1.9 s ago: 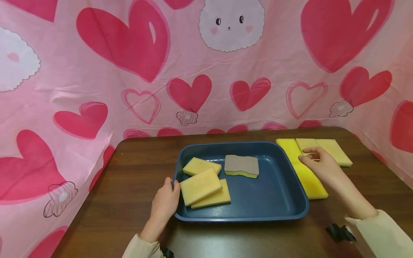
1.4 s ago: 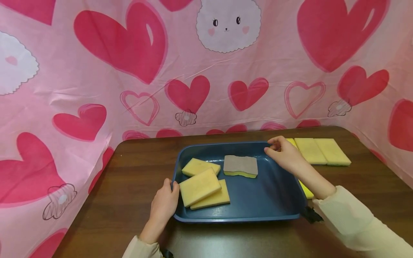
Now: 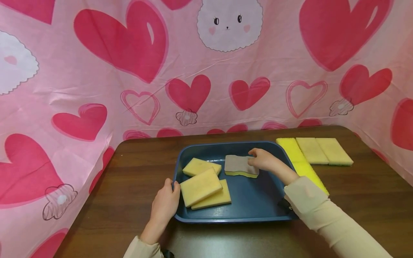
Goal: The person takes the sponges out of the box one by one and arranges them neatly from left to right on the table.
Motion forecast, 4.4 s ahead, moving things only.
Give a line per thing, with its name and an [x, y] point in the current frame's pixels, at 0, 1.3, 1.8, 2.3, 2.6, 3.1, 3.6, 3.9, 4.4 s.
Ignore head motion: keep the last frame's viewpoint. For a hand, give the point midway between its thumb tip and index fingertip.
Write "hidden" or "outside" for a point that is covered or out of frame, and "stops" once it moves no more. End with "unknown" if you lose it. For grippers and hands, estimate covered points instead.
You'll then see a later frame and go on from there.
right hand: [250, 160] [250, 168] stops

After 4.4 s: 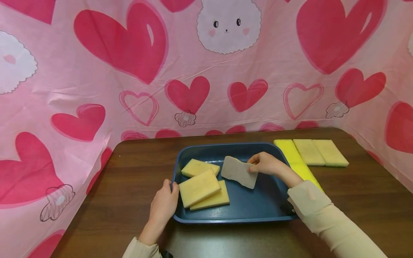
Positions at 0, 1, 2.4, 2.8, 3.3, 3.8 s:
gray-topped wavy sponge: [239, 172] [242, 164] [251, 150] [260, 146] [273, 148] [284, 151]
right hand: [249, 170] [252, 165] [264, 155] [274, 152] [286, 153] [300, 157]

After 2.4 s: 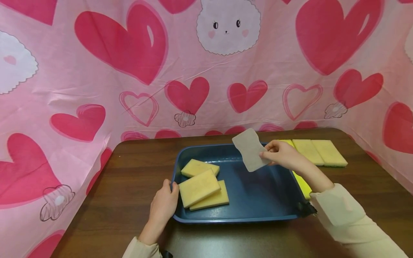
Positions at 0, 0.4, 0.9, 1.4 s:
gray-topped wavy sponge: [250, 150] [260, 146] [272, 148] [283, 151]
right hand: [263, 155] [273, 152] [285, 153] [299, 157]

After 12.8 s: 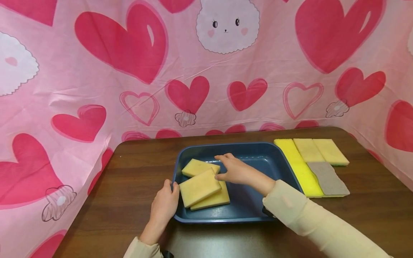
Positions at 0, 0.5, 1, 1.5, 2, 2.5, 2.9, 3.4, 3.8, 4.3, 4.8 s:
pale yellow rectangular sponge: [200, 188] [200, 188] [200, 188] [200, 192] [200, 194] [201, 194] [201, 193] [201, 193] [201, 193] [203, 181] [204, 168]
right hand: [215, 169] [211, 171] [209, 176] [210, 178] [209, 180] [210, 180] [211, 180] [210, 181] [210, 181] [214, 172] [218, 162]

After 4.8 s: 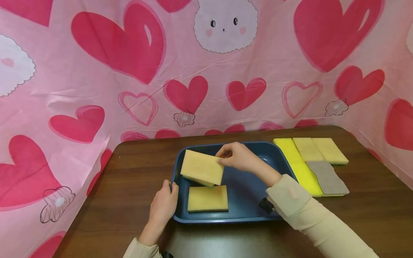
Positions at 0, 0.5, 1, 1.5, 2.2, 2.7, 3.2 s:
pale yellow rectangular sponge: [203, 168] [207, 156] [211, 150] [223, 148] [245, 147] [264, 151] [284, 151]
right hand: [217, 162] [223, 153] [230, 148] [242, 147] [264, 146] [284, 151] [306, 154]

